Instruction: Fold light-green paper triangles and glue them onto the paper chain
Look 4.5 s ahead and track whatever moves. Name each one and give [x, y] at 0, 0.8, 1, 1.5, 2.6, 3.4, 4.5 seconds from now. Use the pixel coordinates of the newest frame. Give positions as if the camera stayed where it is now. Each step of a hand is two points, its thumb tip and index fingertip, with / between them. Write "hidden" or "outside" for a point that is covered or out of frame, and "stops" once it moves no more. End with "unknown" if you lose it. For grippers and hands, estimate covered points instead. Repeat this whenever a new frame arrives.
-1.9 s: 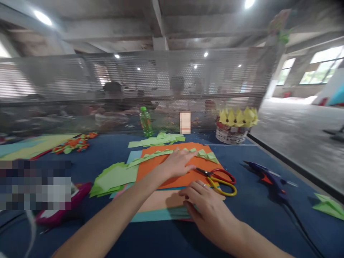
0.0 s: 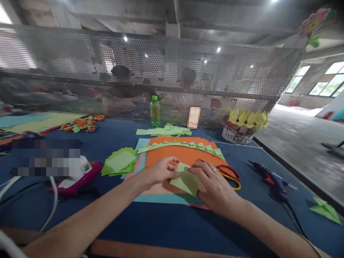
left hand: [183, 172]/[182, 166] [189, 207]/[194, 190] [185, 192]/[192, 193] [183, 194]/[185, 196] [182, 185]/[172, 191] [177, 185]/[170, 192] [174, 185]/[170, 192]
right hand: [207, 188]/[189, 172] [202, 193]/[196, 198] [202, 194]/[196, 199] [205, 190]/[199, 196] [194, 188]/[205, 196] [196, 186]/[204, 196] [194, 185]/[203, 194]

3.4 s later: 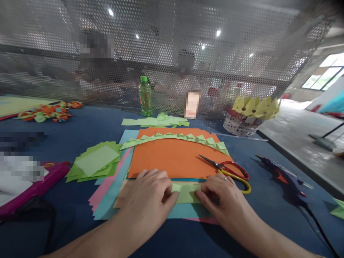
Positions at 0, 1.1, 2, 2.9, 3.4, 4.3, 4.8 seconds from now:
left hand: [173, 191]/[164, 201] [169, 189]/[163, 200] [170, 187]/[166, 199] [174, 208]/[181, 210] [174, 210]/[184, 210] [183, 191]/[178, 194] [190, 189]/[181, 189]
right hand: [197, 191]/[207, 203] [194, 189]/[206, 200] [194, 186]/[205, 197] [195, 187]/[205, 197] [194, 196]/[198, 189] [193, 193]/[198, 200] [193, 189]/[206, 200]

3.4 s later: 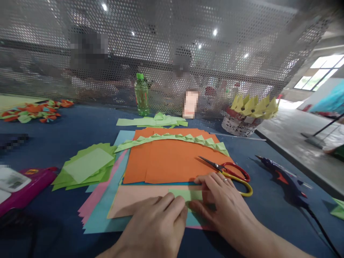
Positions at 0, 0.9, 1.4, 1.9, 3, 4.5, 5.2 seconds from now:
light-green paper square: [188, 198] [185, 197] [187, 193] [188, 195] [194, 193] [174, 174] [195, 197]
left hand: [174, 218]/[185, 217] [183, 197]/[178, 199] [191, 195]/[181, 194] unknown
right hand: [194, 201]/[198, 193] [194, 198]/[199, 205] [194, 195]/[208, 205] [196, 197]/[208, 208] [200, 201]/[209, 211] [209, 188]/[214, 197] [195, 205]/[208, 216]

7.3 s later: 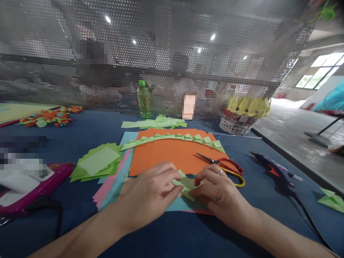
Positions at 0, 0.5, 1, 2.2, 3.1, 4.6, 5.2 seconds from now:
left hand: [179, 183]/[179, 185] [181, 201]/[185, 202] [182, 203]/[183, 206] [180, 198]/[180, 204] [175, 188]/[184, 181] [179, 190]/[168, 194] [178, 178]/[182, 175]
right hand: [200, 190]/[192, 197] [194, 192]/[195, 194] [197, 198]/[199, 199] [197, 187]/[203, 194] [192, 203]/[196, 189] [204, 194]/[192, 192] [197, 197]/[192, 204]

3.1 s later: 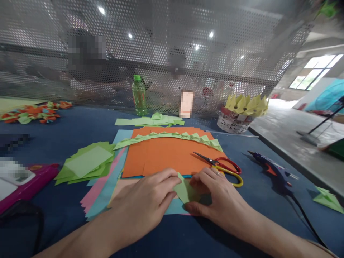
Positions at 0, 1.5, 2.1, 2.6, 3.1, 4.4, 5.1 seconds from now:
light-green paper square: [185, 189] [182, 195] [179, 194] [184, 186] stops
left hand: [172, 190]/[182, 182] [176, 192]/[164, 196] [174, 179]/[179, 176] [170, 197]/[180, 204] [180, 211]/[179, 216] [176, 203]/[181, 209] [179, 197]/[176, 207]
right hand: [190, 204]/[193, 190] [202, 195]/[190, 194] [195, 199]/[190, 206] [194, 203]/[190, 200] [190, 195]/[195, 199] [190, 209]/[191, 199] [189, 199]/[195, 203]

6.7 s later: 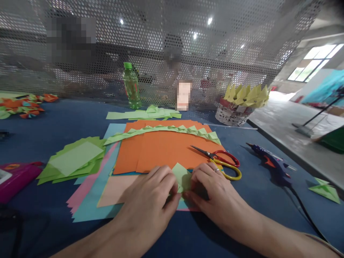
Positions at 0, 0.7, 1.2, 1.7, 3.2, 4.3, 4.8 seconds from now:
left hand: [174, 190]/[173, 197] [168, 202]/[186, 205] [168, 213]/[171, 215] [165, 216]/[168, 218] [168, 211]/[172, 218] [163, 198]/[181, 190] [163, 198]/[181, 195]
right hand: [190, 192]/[196, 191] [196, 191]/[197, 186] [195, 192]/[197, 186] [198, 193]/[197, 187] [194, 180]/[189, 170] [200, 189]/[183, 180] [198, 186]/[188, 194]

